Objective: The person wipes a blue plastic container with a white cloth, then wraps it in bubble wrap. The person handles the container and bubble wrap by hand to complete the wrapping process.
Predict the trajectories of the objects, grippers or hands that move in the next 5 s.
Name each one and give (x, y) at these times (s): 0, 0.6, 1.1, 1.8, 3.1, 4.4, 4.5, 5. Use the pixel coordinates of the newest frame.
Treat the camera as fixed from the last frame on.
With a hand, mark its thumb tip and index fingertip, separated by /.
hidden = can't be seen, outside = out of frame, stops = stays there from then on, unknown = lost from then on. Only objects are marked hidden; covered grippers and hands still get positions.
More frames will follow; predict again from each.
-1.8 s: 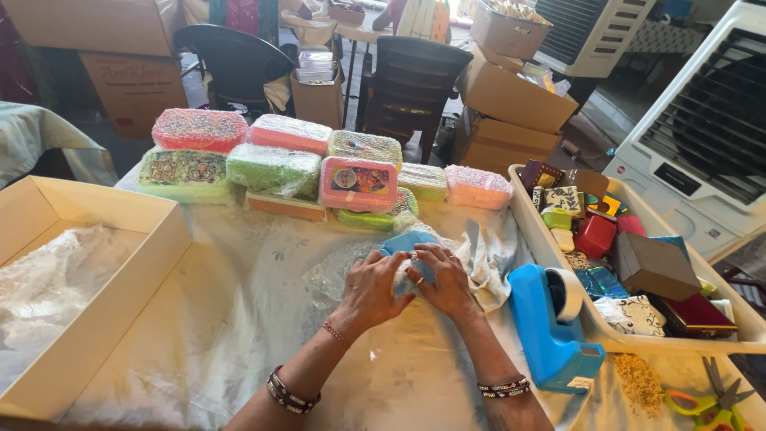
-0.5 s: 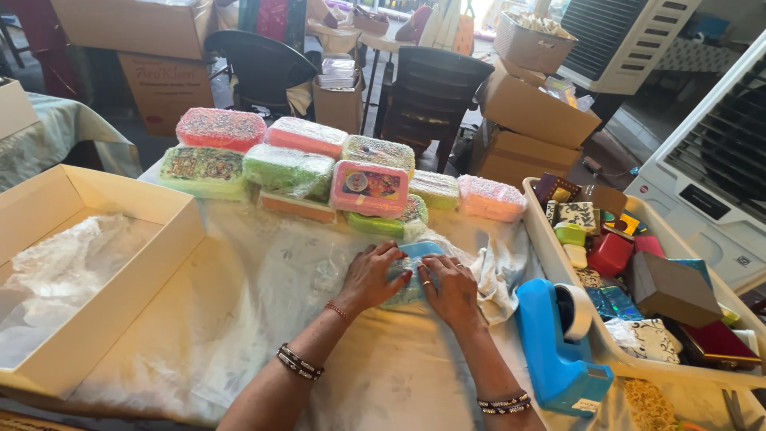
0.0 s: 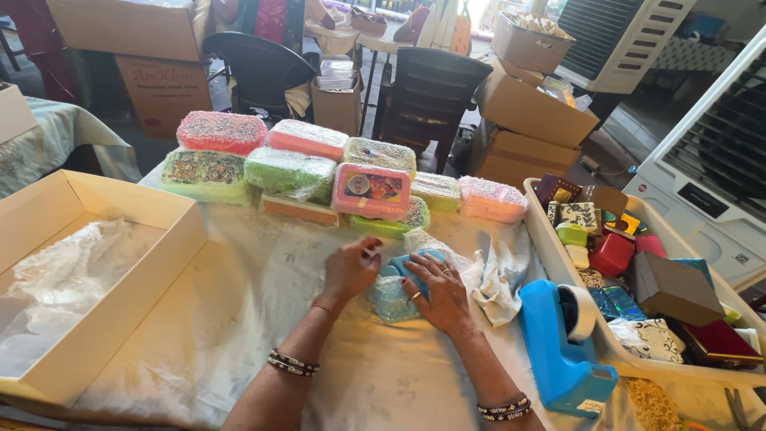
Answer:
blue plastic container: (405, 283) (401, 282) (402, 284) (405, 281) (403, 284) (421, 284) (420, 283) (413, 285)
clear bubble wrap sheet: (393, 287) (390, 286) (389, 286) (395, 282) (397, 285) (431, 283) (430, 283) (415, 281)
left hand: (384, 261)/(382, 248) (363, 248)/(359, 247) (347, 224)/(346, 219) (406, 229)/(402, 230) (396, 286)/(391, 254) (414, 281)/(414, 276) stops
right hand: (406, 282)/(408, 260) (410, 277)/(411, 261) (409, 277)/(408, 262) (413, 275)/(412, 259) (416, 275)/(419, 272) (484, 256)/(499, 261) (487, 262)/(499, 262) (442, 264)/(442, 258)

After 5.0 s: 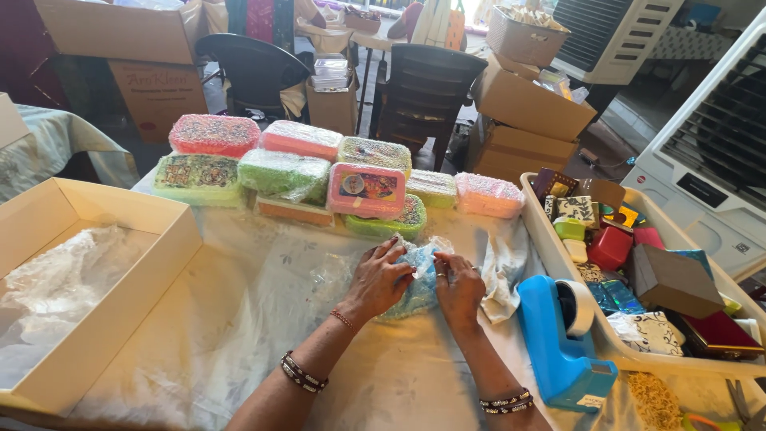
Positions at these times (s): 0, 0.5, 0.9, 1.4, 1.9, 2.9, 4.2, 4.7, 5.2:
blue plastic container: (410, 281) (410, 278) (413, 277) (416, 281) (414, 278) (405, 278) (405, 275) (422, 245) (415, 254)
clear bubble wrap sheet: (413, 278) (410, 274) (413, 272) (414, 277) (412, 275) (397, 275) (403, 270) (417, 249) (409, 255)
left hand: (410, 279)/(412, 272) (409, 276)/(411, 259) (411, 278)/(413, 268) (411, 278)/(414, 270) (413, 274)/(409, 257) (351, 251)/(351, 248) (407, 262)/(367, 245) (411, 268)/(382, 205) (400, 244)/(384, 223)
right hand: (439, 260)/(439, 254) (424, 279)/(418, 266) (427, 277)/(424, 270) (426, 257)/(427, 243) (420, 263)/(425, 242) (419, 261)/(427, 241) (417, 268)/(433, 238) (420, 264)/(473, 217) (421, 269)/(440, 236)

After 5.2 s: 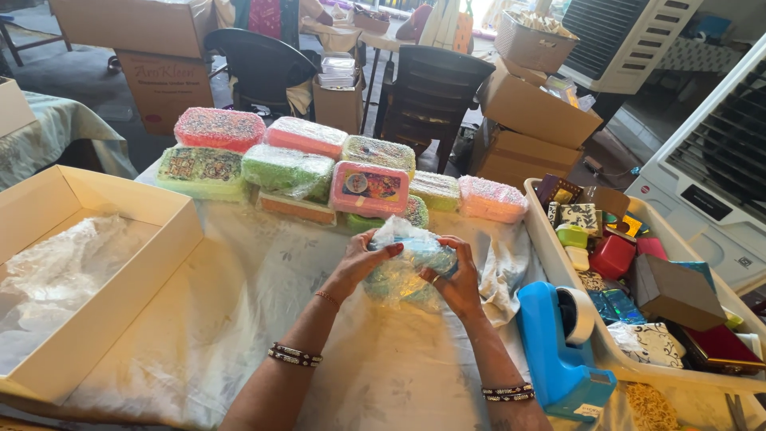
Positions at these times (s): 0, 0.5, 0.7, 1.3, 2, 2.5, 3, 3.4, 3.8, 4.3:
left hand: (400, 247)/(384, 225) (388, 239)/(391, 234) (393, 242)/(394, 239) (415, 272)/(405, 248) (413, 271)/(413, 251) (414, 267)/(408, 227) (419, 272)/(419, 243) (403, 252)/(396, 231) (406, 257)/(401, 236) (416, 271)/(409, 234)
right hand: (420, 273)/(440, 241) (413, 275)/(435, 241) (412, 274)/(435, 236) (420, 272)/(441, 238) (420, 276)/(433, 231) (427, 270)/(423, 246) (429, 268)/(430, 241) (471, 246)/(474, 233) (420, 261)/(427, 234) (425, 267)/(432, 237)

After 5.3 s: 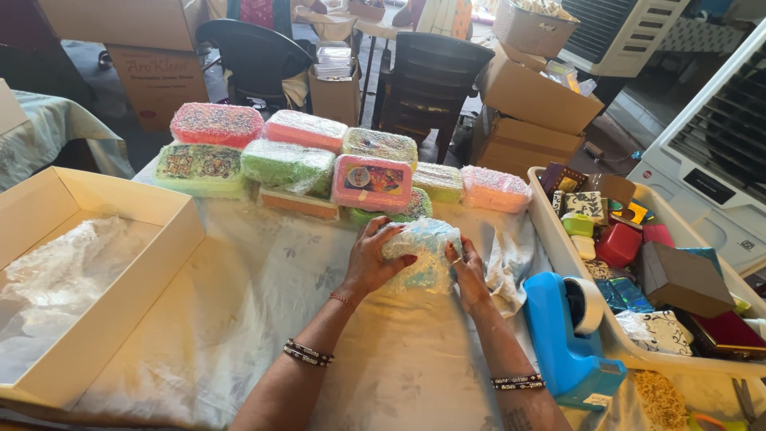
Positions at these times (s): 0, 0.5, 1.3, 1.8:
left hand: (415, 260)/(404, 226) (416, 260)/(402, 230) (420, 262)/(419, 228) (418, 262)/(425, 235)
right hand: (449, 245)/(447, 234) (441, 246)/(447, 231) (439, 254)/(432, 231) (439, 249)/(445, 228)

